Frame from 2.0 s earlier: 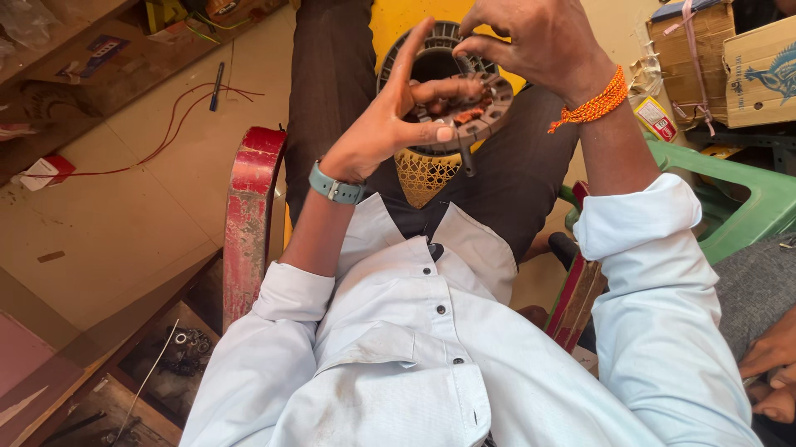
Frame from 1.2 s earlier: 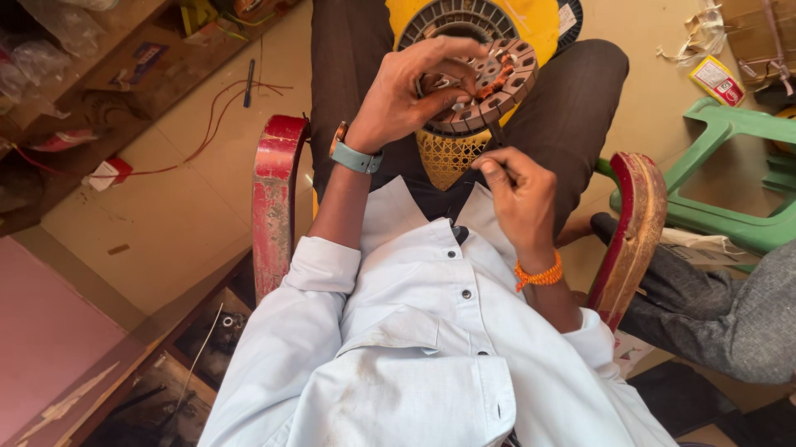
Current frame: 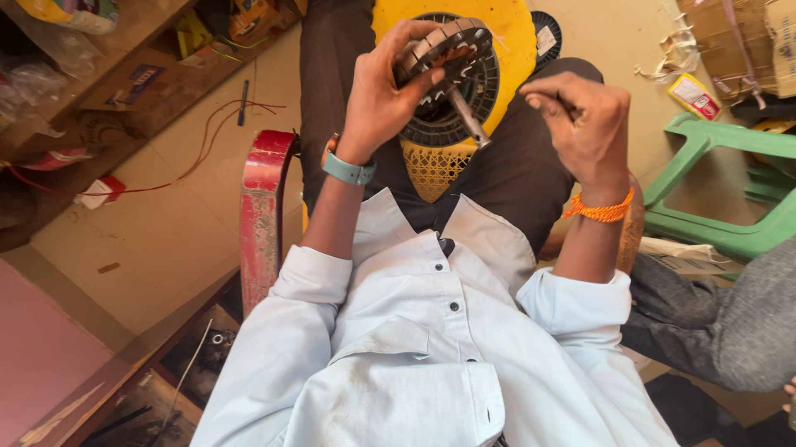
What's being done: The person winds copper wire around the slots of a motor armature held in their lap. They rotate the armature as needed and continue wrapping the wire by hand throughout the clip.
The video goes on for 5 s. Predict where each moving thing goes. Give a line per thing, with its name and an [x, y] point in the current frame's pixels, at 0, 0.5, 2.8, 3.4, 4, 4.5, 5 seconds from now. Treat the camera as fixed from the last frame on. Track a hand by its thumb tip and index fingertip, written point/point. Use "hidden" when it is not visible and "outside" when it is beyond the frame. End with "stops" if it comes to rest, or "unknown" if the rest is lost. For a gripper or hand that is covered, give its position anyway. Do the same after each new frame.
slotted motor armature with shaft: [444, 55] [443, 43] [453, 109] [456, 107] stops
thin copper wire: [515, 89] [493, 113] hidden [464, 163] [470, 176] [505, 160] [495, 140]
left hand: [444, 71]/[438, 24] [449, 51]/[424, 1] [428, 96]/[418, 54] [442, 114]/[435, 66] [450, 110]/[450, 74] [470, 159]/[477, 97] [454, 129]/[469, 116]
right hand: [524, 100]/[524, 95] [515, 102]/[508, 94] unknown

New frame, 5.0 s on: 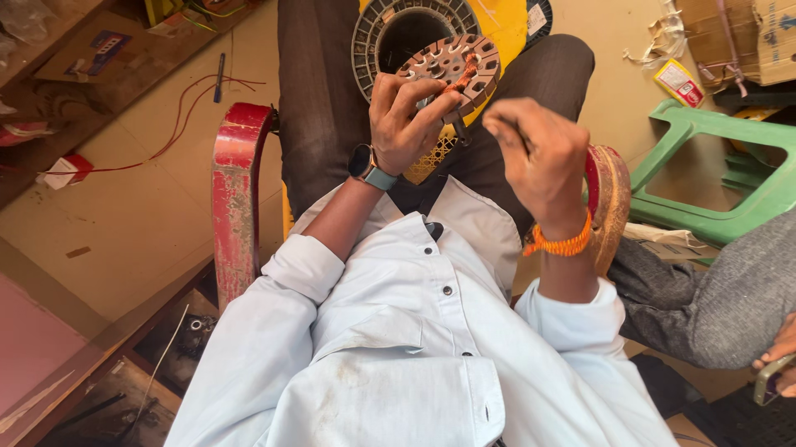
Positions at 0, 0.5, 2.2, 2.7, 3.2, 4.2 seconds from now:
slotted motor armature with shaft: [449, 78] [447, 79] [432, 69] [446, 78] [451, 80] [444, 84]
thin copper wire: [483, 117] [490, 94] [402, 6] [455, 132] [474, 138] [452, 58]
left hand: [440, 105]/[456, 90] [448, 100]/[454, 98] [429, 101]/[390, 49] [436, 98]/[408, 22] [457, 134]/[456, 64] [459, 118]/[442, 91]
right hand: [496, 116]/[504, 116] [490, 90]/[496, 86] [396, 1]/outside [457, 125]/[472, 124] [484, 138]/[487, 142] [469, 47]/[479, 43]

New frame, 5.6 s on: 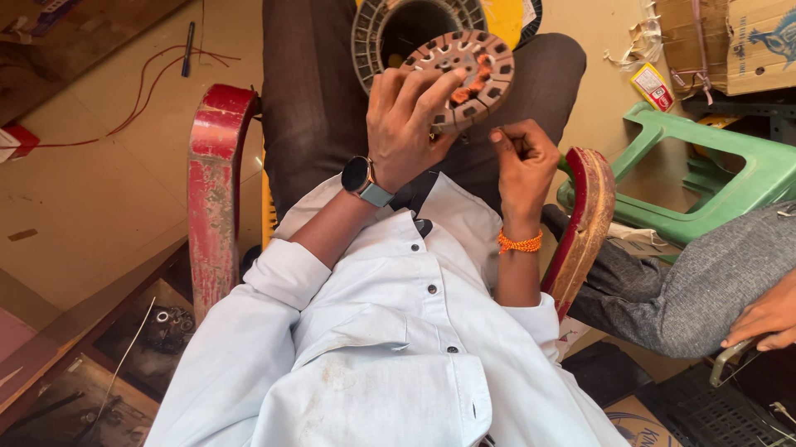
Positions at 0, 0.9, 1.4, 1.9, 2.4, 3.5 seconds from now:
thin copper wire: [489, 130] [483, 105] [438, 40] [463, 98] [460, 142] [492, 115]
left hand: [456, 118]/[456, 71] [441, 117]/[445, 105] [448, 124]/[416, 87] [438, 91]/[410, 9] [441, 99]/[443, 62] [456, 104]/[462, 102]
right hand: [486, 131]/[491, 139] [481, 96]/[499, 81] [443, 35]/[460, 20] [455, 97]/[474, 90] [462, 152]/[459, 157] [500, 117]/[504, 110]

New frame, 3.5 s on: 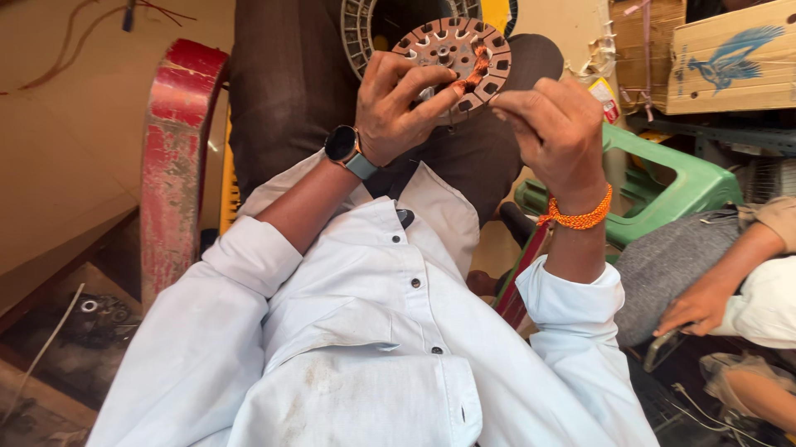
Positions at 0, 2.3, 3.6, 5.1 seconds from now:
slotted motor armature with shaft: [449, 71] [428, 4] [417, 44] outside
thin copper wire: [488, 106] hidden outside [431, 23]
left hand: [449, 91]/[459, 89] [460, 35]/outside [423, 54]/outside outside

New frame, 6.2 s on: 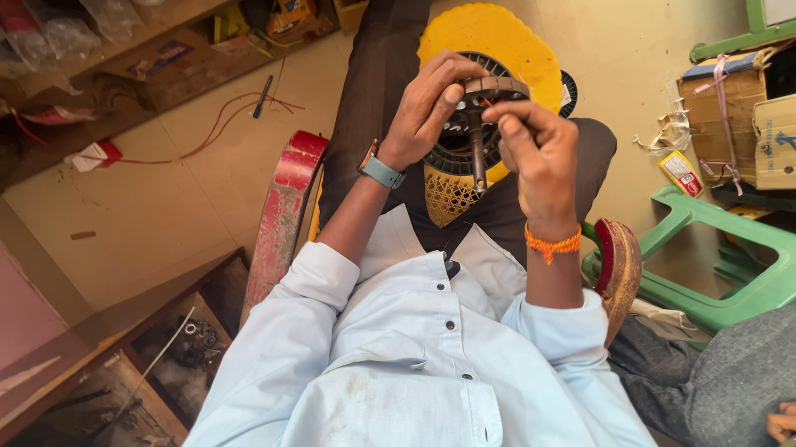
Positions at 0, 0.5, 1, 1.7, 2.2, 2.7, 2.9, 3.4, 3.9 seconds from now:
thin copper wire: [485, 109] [503, 96] [520, 88] [486, 127] [560, 111] [501, 42] [468, 56] [483, 61] [503, 106]
left hand: [462, 88]/[481, 75] [459, 89]/[481, 73] [456, 87]/[479, 72] [488, 101]/[475, 46] [482, 112]/[481, 77] [482, 127]/[475, 93] [470, 115]/[442, 87] [462, 110]/[443, 33] [460, 105]/[450, 38]
right hand: [505, 109]/[488, 107] [528, 101]/[510, 98] [534, 107]/[513, 111] [508, 164]/[497, 136] [578, 122]/[567, 128] [529, 35]/[514, 34] [487, 48]/[472, 41] [506, 71]/[492, 56] [516, 114]/[508, 115]

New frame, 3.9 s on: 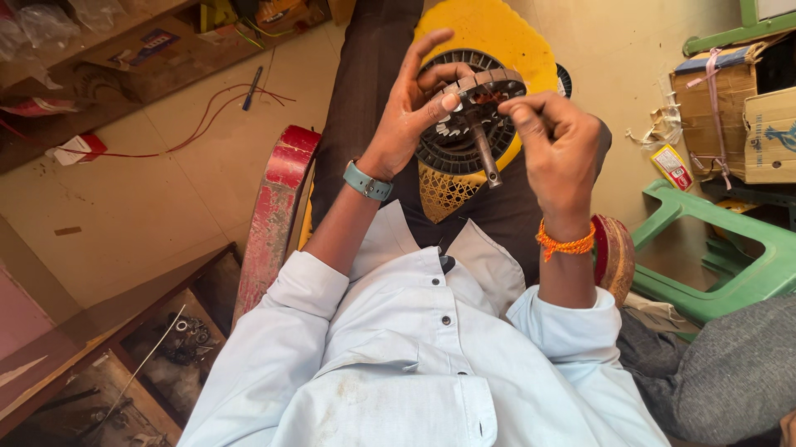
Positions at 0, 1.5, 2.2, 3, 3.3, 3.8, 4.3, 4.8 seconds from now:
slotted motor armature with shaft: [475, 96] [476, 100] [476, 97] [478, 105] [480, 109] [483, 125] [485, 133] [477, 124]
thin copper wire: [500, 102] [479, 123] [494, 147] [529, 73] [506, 64] [482, 72] [456, 66] [505, 115]
left hand: [456, 101]/[446, 31] [458, 106]/[438, 32] [455, 100]/[472, 68] [482, 113]/[469, 91] [482, 118]/[470, 96] [483, 133]/[475, 116] [485, 155]/[454, 108] [479, 148]/[435, 64]
right hand: [514, 111]/[505, 111] [490, 133]/[485, 125] [501, 162]/[498, 151] [547, 91]/[543, 87] [532, 66]/[532, 67] [483, 60]/[491, 54] [453, 53]/[462, 43] [511, 102]/[516, 100]

